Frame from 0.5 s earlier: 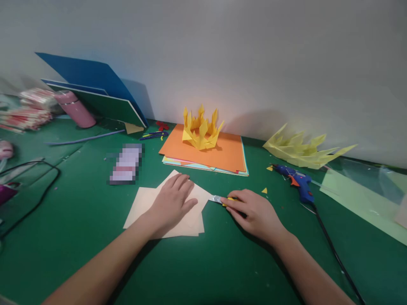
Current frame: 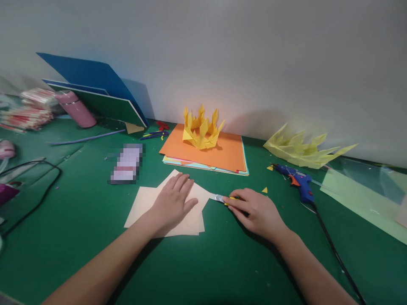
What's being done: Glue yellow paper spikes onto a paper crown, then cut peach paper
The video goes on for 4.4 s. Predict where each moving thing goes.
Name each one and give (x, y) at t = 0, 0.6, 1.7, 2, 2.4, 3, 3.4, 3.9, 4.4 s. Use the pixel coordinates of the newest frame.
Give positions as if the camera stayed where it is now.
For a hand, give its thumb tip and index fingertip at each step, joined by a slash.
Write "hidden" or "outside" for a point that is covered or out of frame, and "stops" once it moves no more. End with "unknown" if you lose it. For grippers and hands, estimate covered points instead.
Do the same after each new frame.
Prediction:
yellow utility knife: (231, 201) (229, 195) (227, 189) (230, 183) (228, 181) (220, 196) (218, 193) (213, 187) (207, 182)
left hand: (198, 198)/(193, 184) (197, 198)/(193, 183) (197, 198)/(188, 178) (197, 199)/(187, 178) (199, 200)/(187, 178) (199, 201)/(186, 177) stops
right hand: (231, 204)/(223, 201) (226, 199)/(218, 195) (227, 193)/(218, 191) (229, 186)/(218, 186) (227, 184)/(216, 185) (213, 199)/(208, 194) (214, 197)/(208, 192) (209, 191)/(205, 187) (201, 184)/(197, 181)

